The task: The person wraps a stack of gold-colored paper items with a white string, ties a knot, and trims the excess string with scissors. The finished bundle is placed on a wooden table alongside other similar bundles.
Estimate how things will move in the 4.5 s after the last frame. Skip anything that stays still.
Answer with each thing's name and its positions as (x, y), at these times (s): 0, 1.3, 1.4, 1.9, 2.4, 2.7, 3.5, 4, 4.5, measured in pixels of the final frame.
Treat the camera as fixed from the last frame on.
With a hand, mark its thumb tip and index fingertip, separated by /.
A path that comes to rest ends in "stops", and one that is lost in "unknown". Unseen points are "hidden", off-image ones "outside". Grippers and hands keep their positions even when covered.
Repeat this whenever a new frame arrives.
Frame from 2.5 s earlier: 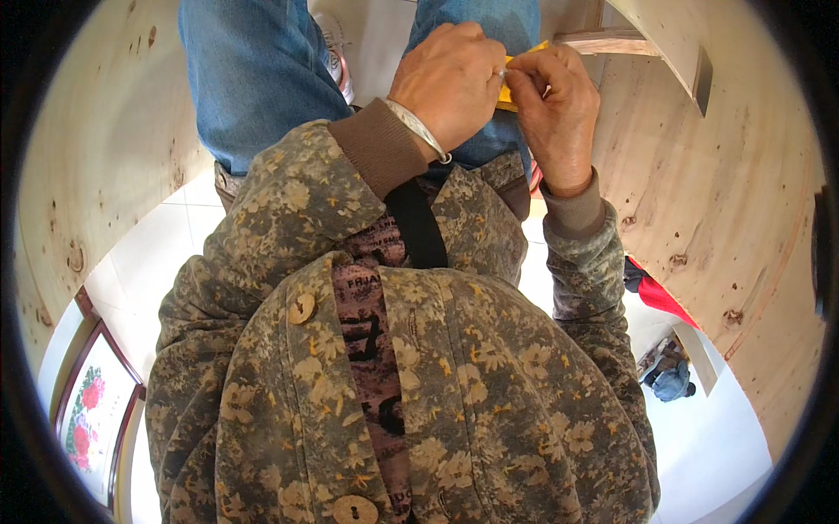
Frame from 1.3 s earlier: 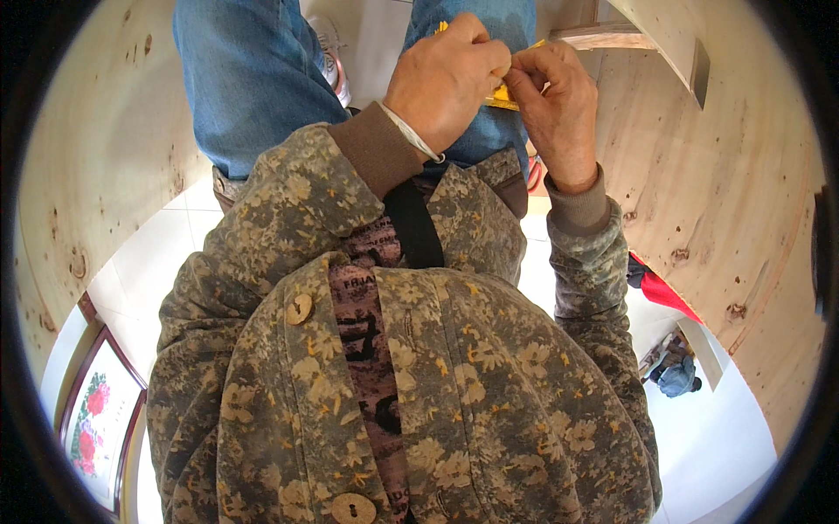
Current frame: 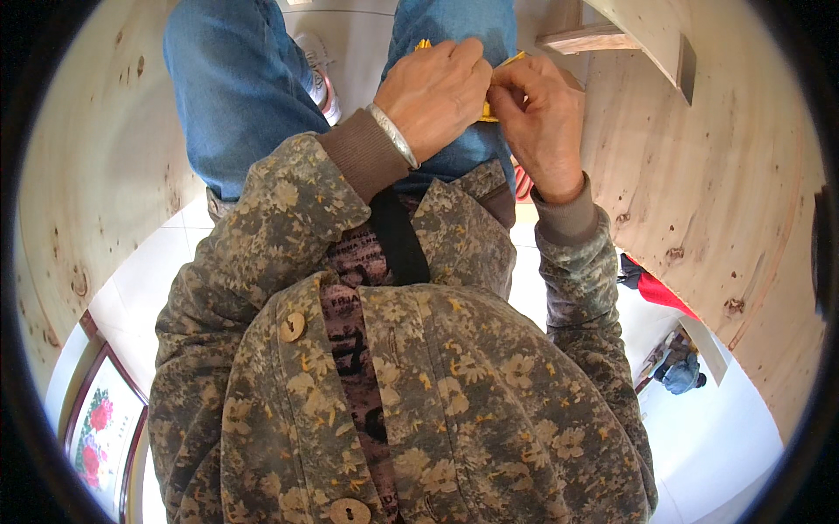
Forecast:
right hand: (497, 86)/(494, 79) (496, 82)/(496, 83) (495, 85)/(498, 82) (496, 91)/(496, 86) (501, 94)/(506, 81) (498, 105)/(500, 97) (500, 106)/(504, 97) (495, 96)/(499, 92) (491, 100)/(496, 97)

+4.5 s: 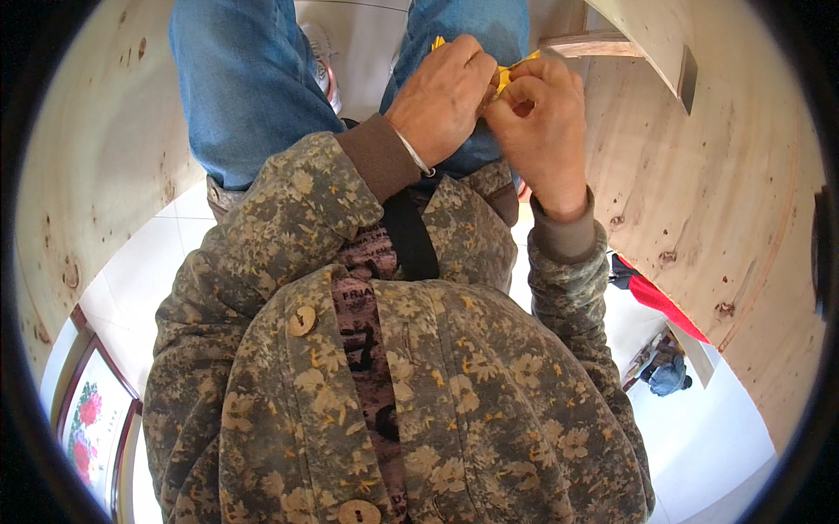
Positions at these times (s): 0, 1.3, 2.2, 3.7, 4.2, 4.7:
stack of folded gold paper: (501, 81) (506, 84) (504, 85) (473, 82) (479, 82) (473, 86)
translucent white string: hidden (488, 111) (495, 104) (473, 85) (480, 74) (477, 78)
left hand: (485, 88)/(486, 77) (491, 93)/(489, 83) (485, 91)/(491, 80) (466, 101)/(463, 70) (465, 88)/(454, 82) (467, 64)/(472, 43)
right hand: (503, 100)/(508, 98) (495, 122)/(500, 119) (497, 119)/(505, 95) (492, 74)/(495, 72) (493, 73)/(499, 72) (490, 74)/(491, 71)

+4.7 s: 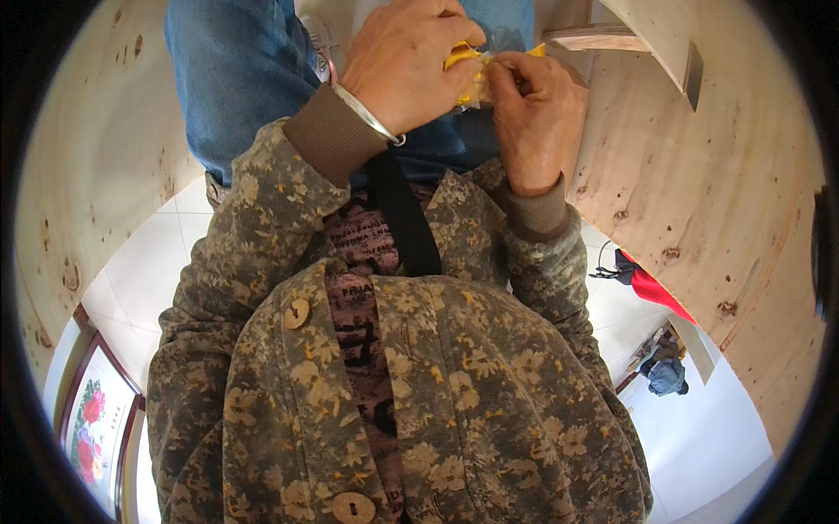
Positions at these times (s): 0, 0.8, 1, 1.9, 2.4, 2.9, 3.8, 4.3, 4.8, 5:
stack of folded gold paper: (478, 79) (480, 82) (475, 85) (485, 90) (489, 96) (483, 90) (481, 88) (540, 58) (479, 91) (478, 93)
translucent white string: (482, 71) (483, 71) (484, 69) (498, 81) (508, 86) (488, 80) (492, 76) (529, 82) (523, 90) (525, 91)
left hand: (473, 56)/(478, 35) (468, 74)/(481, 66) (466, 74)/(474, 69) (492, 68)/(489, 57) (496, 76)/(492, 66) (491, 55)/(483, 47) (489, 47)/(487, 42) (515, 75)/(522, 69) (497, 62)/(551, 41) (502, 60)/(557, 47)
right hand: (496, 67)/(497, 64) (498, 67)/(500, 65) (498, 67)/(500, 65) (503, 67)/(503, 66) (513, 70)/(513, 68) (504, 68)/(507, 72) stops

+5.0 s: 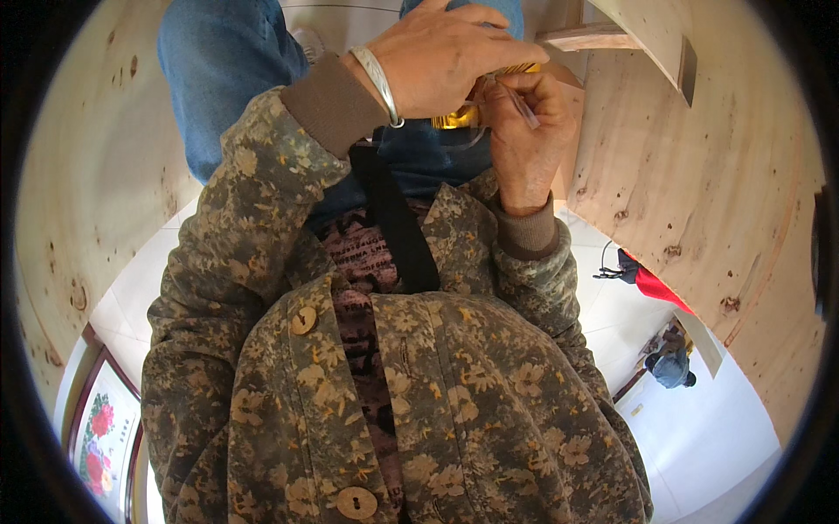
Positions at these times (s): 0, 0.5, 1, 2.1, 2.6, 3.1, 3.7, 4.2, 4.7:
stack of folded gold paper: (469, 105) (466, 106) (469, 94) (485, 105) (473, 100) (469, 105) (482, 80) stops
translucent white string: (516, 100) (510, 96) (508, 86) (485, 102) (481, 95) (493, 80) (482, 80) stops
left hand: (492, 71)/(546, 54) (485, 74)/(519, 68) (481, 59)/(482, 62) (490, 64)/(495, 57) (487, 71)/(486, 61) (482, 75)/(479, 62) (466, 76)/(459, 71) (469, 78)/(466, 71) (475, 82)/(468, 73)
right hand: (489, 81)/(499, 81) (489, 80)/(497, 82) (489, 81)/(500, 84) (493, 81)/(501, 82) (495, 86)/(503, 86) (492, 80)/(506, 81) (481, 83)/(489, 84) (477, 87)/(486, 89) (475, 89)/(484, 93)

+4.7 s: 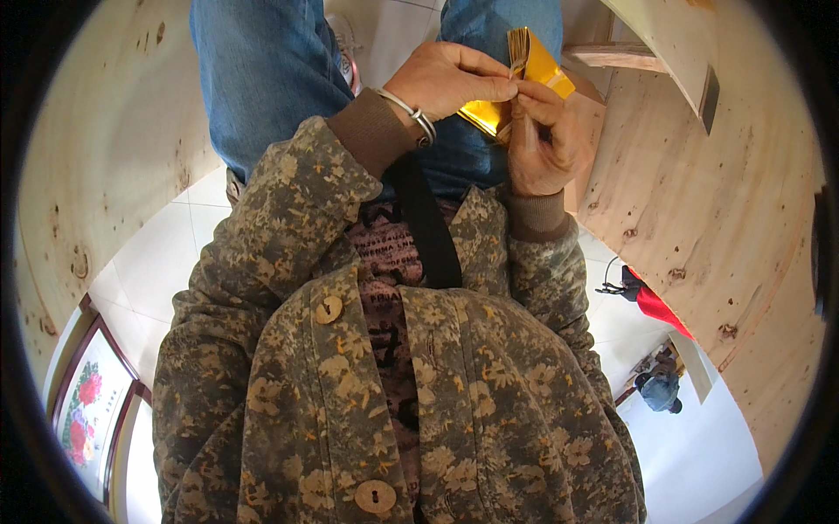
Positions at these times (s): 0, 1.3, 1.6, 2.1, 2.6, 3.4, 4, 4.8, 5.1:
left hand: (512, 89)/(504, 78) (509, 79)/(509, 75) (481, 52)/(492, 38) (500, 86)/(498, 72) (504, 80)/(499, 73) (498, 74)/(490, 73) (499, 74)/(489, 73) (496, 81)/(487, 82) (499, 82)/(491, 82)
right hand: (512, 96)/(521, 101) (513, 92)/(517, 95) (513, 91)/(520, 95) (512, 92)/(519, 91) (512, 89)/(518, 86) (517, 95)/(527, 99) (539, 114)/(542, 112) (507, 107)/(513, 106) (515, 108)/(525, 111)

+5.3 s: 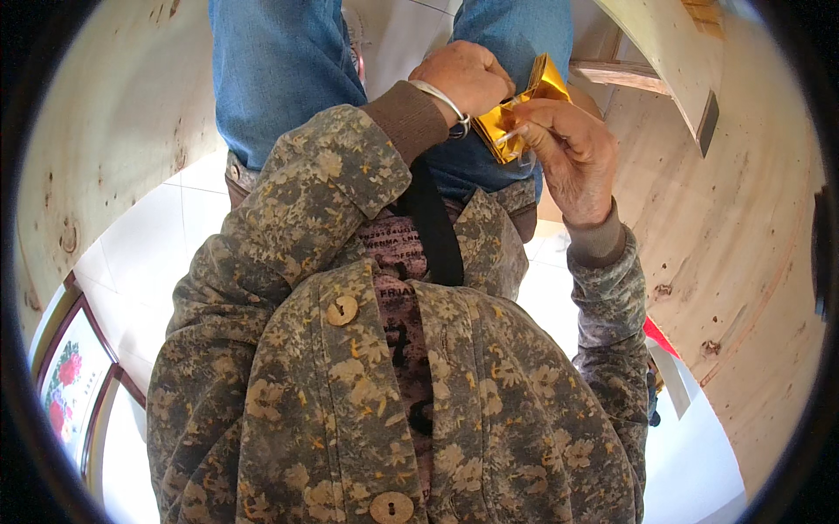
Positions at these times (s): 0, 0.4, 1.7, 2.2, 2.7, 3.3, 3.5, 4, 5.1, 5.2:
translucent white string: (513, 113) (509, 111) (527, 112) (519, 102) (521, 106) (523, 108) (521, 109) (519, 107) (533, 112) (530, 112)
left hand: (504, 91)/(490, 86) (506, 88)/(495, 86) (514, 105)/(512, 96) (502, 72)/(505, 75) (517, 89)/(515, 86) (519, 96)/(521, 92) (517, 96)/(514, 93) (513, 87)/(513, 87) (507, 113)/(531, 105) (508, 108)/(526, 98)
right hand: (520, 123)/(523, 115) (518, 131)/(521, 115) (529, 114)/(540, 113) stops

